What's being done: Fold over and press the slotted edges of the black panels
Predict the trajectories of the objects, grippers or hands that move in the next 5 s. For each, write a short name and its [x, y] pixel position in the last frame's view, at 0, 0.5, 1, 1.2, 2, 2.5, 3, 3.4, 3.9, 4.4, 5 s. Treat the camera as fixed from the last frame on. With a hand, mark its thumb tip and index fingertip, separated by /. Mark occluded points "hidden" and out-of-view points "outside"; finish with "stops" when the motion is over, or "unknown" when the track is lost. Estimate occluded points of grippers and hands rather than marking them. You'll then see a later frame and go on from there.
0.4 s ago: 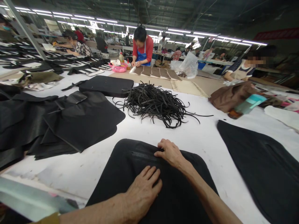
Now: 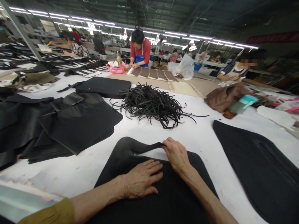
black slotted panel: [152, 185] [158, 191] [157, 187] [158, 188] [159, 187] [152, 189] [150, 187] stops
left hand: [159, 193]/[165, 174] [167, 167]/[173, 160] [166, 164]/[171, 168] [169, 171]/[171, 174] [166, 163]/[168, 166] [138, 154]/[141, 155] [139, 156]/[142, 156] [147, 157]/[149, 160] [148, 156]/[149, 160] [146, 160]/[149, 160] [143, 163]/[150, 161]
right hand: [164, 145]/[164, 148] [171, 148]/[170, 150] [185, 158]/[178, 150] [188, 155]/[180, 149] [187, 159]/[178, 151] [182, 166]/[179, 169] [166, 164]/[163, 166] [157, 161]/[152, 161] [160, 159]/[156, 159] [160, 162]/[156, 162] [163, 167]/[159, 164]

